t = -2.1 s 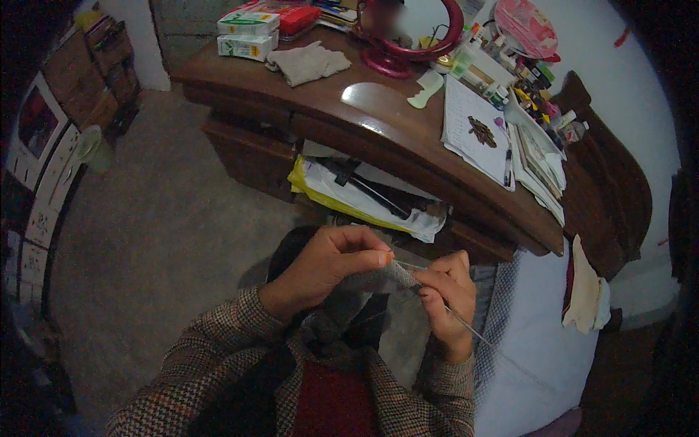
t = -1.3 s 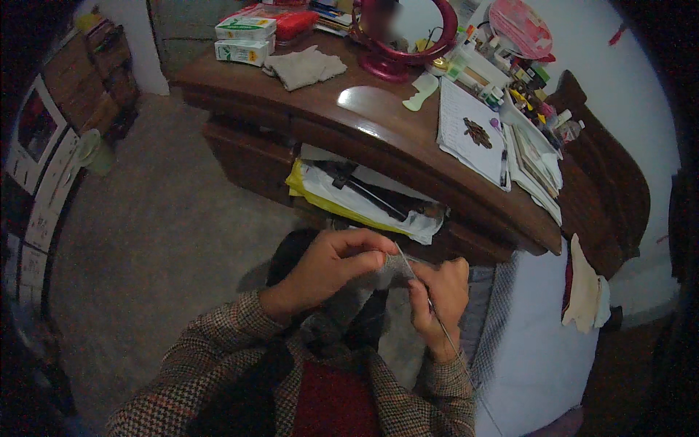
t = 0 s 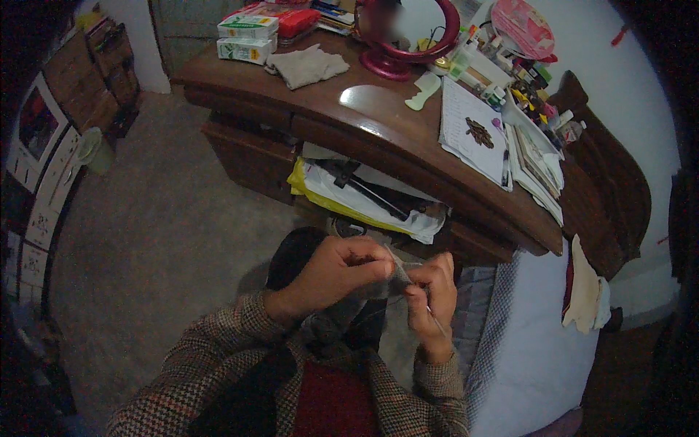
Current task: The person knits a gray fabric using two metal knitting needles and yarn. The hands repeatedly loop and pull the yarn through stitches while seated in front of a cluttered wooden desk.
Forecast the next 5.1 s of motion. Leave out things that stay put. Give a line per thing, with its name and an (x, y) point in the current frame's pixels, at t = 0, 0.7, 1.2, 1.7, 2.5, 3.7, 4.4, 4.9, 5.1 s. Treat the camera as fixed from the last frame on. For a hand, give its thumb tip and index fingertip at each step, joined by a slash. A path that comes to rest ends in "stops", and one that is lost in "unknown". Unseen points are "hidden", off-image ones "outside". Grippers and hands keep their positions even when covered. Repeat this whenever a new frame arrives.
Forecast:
gray knitted fabric: (377, 288) (379, 278) (367, 293) (357, 307) (371, 288) (379, 283) (375, 284) stops
metal knitting needle: (435, 319) (452, 324) (428, 319) (426, 316) (426, 306) (437, 318) (423, 322) stops
left hand: (387, 268)/(389, 265) (376, 256)/(387, 252) (389, 266)/(394, 268) (396, 278)/(394, 274) (392, 262)/(393, 261) (385, 260)/(393, 256) (382, 255)/(386, 248) stops
right hand: (399, 289)/(407, 273) (409, 288)/(413, 267) (382, 286)/(402, 252) (372, 298)/(394, 244) (383, 291)/(407, 256) (406, 286)/(410, 276) (390, 278)/(399, 266) stops

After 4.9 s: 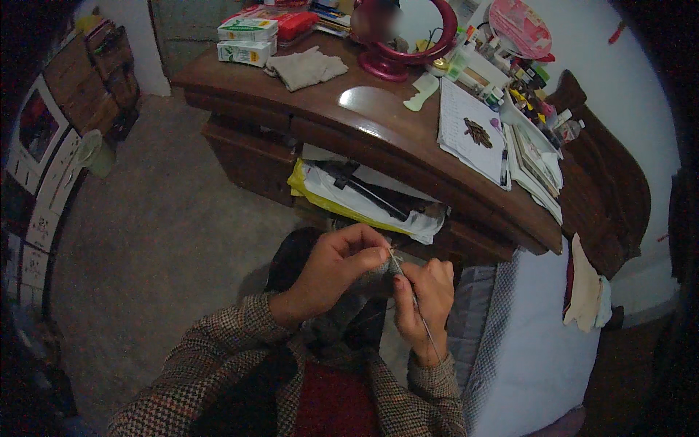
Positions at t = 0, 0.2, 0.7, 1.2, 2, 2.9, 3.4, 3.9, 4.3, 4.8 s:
gray knitted fabric: (375, 284) (373, 284) (380, 291) (380, 290) (380, 293) (406, 307) (401, 303) (393, 326) (391, 306) (395, 301)
metal knitting needle: (425, 322) (427, 325) (431, 328) (466, 312) (432, 331) (434, 327) (432, 312) (451, 343) (463, 342) (476, 325)
metal knitting needle: (387, 250) (386, 251) (389, 257) (391, 263) (387, 255) (332, 285) (376, 263) (365, 276) (386, 252) (389, 253)
left hand: (382, 255)/(386, 251) (381, 253)/(386, 250) (392, 271)/(396, 267) (389, 269)/(394, 264) (395, 261)/(398, 266) (397, 277)/(406, 259) (398, 270)/(401, 261) (408, 289)/(403, 287) (389, 259)/(397, 250) (396, 264)/(406, 259)
right hand: (394, 278)/(400, 268) (395, 278)/(400, 268) (378, 291)/(394, 252) (418, 286)/(414, 273) (412, 294)/(409, 294) (409, 270)/(411, 264) (420, 262)/(425, 254) (412, 282)/(407, 250) (434, 310)/(432, 279) (434, 305)/(428, 269)

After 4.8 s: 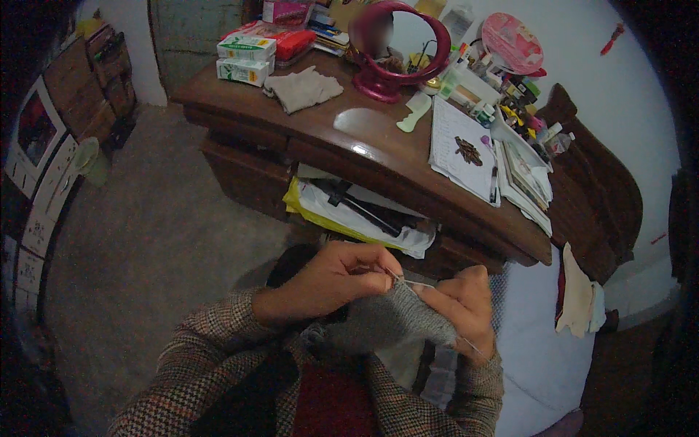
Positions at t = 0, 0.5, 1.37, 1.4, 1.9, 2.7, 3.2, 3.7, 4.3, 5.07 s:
gray knitted fabric: (388, 317) (389, 317) (396, 307) (399, 305) (396, 305) (399, 307) (393, 323) (396, 317) (392, 319) (395, 326)
metal knitting needle: (463, 338) (443, 337) (445, 332) (451, 333) (453, 342) (459, 340) (444, 343) (468, 344) (440, 340) (444, 345)
metal knitting needle: (382, 273) (383, 266) (392, 265) (393, 265) (396, 265) (395, 268) (390, 279) (394, 281) (390, 272) (394, 281)
left hand: (389, 283)/(398, 278) (404, 275)/(402, 276) (400, 276)/(405, 273) (398, 274)/(404, 271) (397, 268)/(400, 265) (399, 273)/(404, 266) (409, 290)/(407, 288) (397, 287)/(404, 285) (406, 282)/(403, 287) (409, 289)/(409, 285)
right hand: (424, 319)/(419, 288) (421, 292)/(421, 257) (421, 298)/(427, 266) (424, 303)/(430, 270) (425, 316)/(426, 281) (422, 335)/(422, 286) (421, 294)/(415, 270) (430, 310)/(423, 292) (417, 301)/(418, 269) (411, 292)/(415, 264)

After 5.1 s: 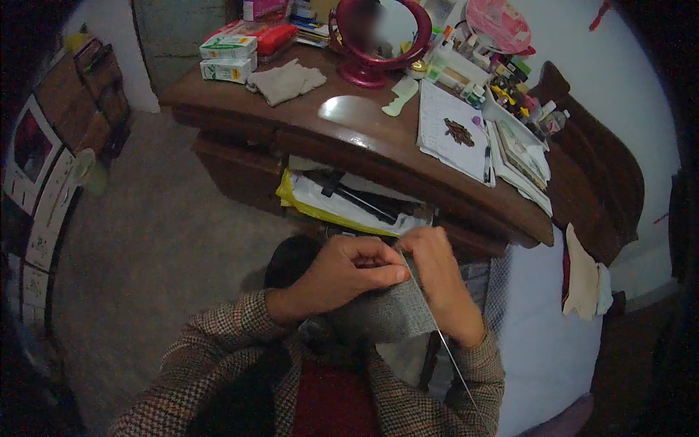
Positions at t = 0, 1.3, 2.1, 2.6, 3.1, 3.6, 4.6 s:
gray knitted fabric: (384, 312) (381, 294) (380, 307) (389, 305) (376, 305) stops
metal knitting needle: (438, 330) (445, 323) (442, 324) (455, 332) (443, 323) (435, 316) (433, 327)
metal knitting needle: (380, 265) (379, 247) (378, 257) (383, 267) (376, 254) stops
left hand: (396, 272)/(397, 269) (381, 250)/(384, 244) (389, 267)/(390, 264) (385, 269)/(395, 267) (388, 258)/(392, 261) (393, 265)/(394, 259) (386, 259)/(388, 258)
right hand: (398, 275)/(400, 246) (407, 302)/(412, 262) (417, 284)/(411, 254) (416, 295)/(409, 270) (410, 294)/(408, 260) (409, 280)/(407, 253) (411, 286)/(405, 258)

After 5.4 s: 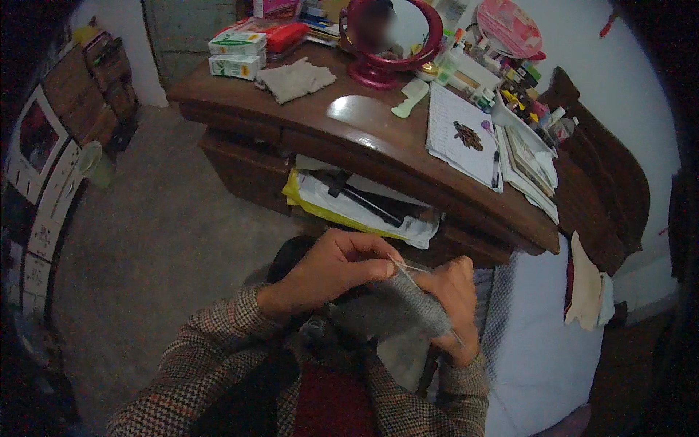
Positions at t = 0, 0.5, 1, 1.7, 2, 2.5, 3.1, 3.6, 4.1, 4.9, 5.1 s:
metal knitting needle: (454, 333) (435, 333) (453, 331) (464, 336) (441, 326) (440, 330) (445, 339) (432, 323) (449, 331) (445, 329) (457, 335)
left hand: (390, 266)/(397, 263) (398, 274)/(398, 275) (387, 266)/(395, 264) (387, 263)/(392, 264) (395, 268)/(397, 265) (384, 270)/(391, 269) (384, 261)/(390, 257) (392, 269)/(390, 267) (384, 256)/(387, 250) (387, 264)/(393, 263) (381, 264)/(390, 262)
right hand: (409, 305)/(414, 276) (413, 282)/(411, 252) (413, 292)/(411, 269) (418, 303)/(415, 279) (415, 285)/(418, 264) (404, 298)/(409, 267) (413, 301)/(405, 274) (399, 282)/(404, 244) (413, 324)/(418, 273) (415, 286)/(412, 258) (415, 298)/(412, 272)

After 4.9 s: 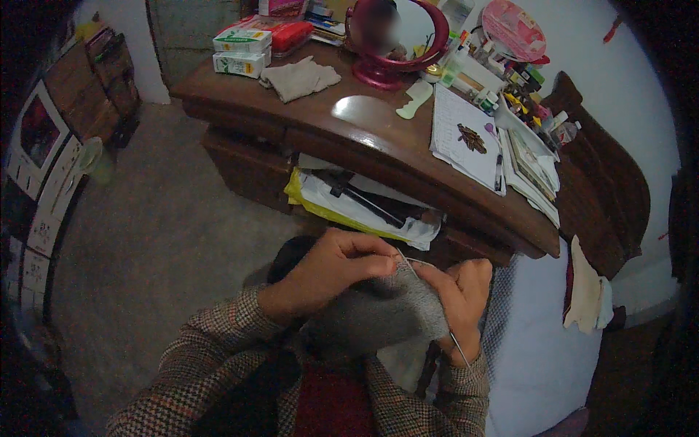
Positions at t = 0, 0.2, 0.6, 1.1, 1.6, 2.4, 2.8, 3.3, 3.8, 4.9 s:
gray knitted fabric: (388, 309) (394, 309) (386, 312) (392, 310) (387, 317) (385, 310) (394, 312) (395, 329) (388, 323) (387, 329)
metal knitting needle: (450, 333) (462, 339) (443, 335) (465, 342) (437, 341) (442, 337) (453, 346) (445, 352) (440, 340) (445, 359)
metal knitting needle: (387, 257) (389, 261) (390, 259) (392, 267) (389, 268) (388, 262) (390, 265) (391, 278) (384, 269) (393, 273)
left hand: (394, 267)/(399, 266) (388, 268)/(397, 265) (397, 271)/(402, 272) (393, 264)/(398, 267) (403, 276)/(402, 276) (393, 273)/(400, 271) (390, 266)/(396, 264) (405, 286)/(407, 282) (396, 277)/(399, 274) (405, 281)/(399, 288)
right hand: (421, 290)/(419, 262) (421, 302)/(419, 276) (410, 289)/(413, 268) (418, 304)/(418, 278) (404, 284)/(410, 261) (409, 292)/(425, 277) (422, 301)/(416, 280) (401, 292)/(414, 259) (403, 296)/(414, 262) (421, 309)/(412, 304)

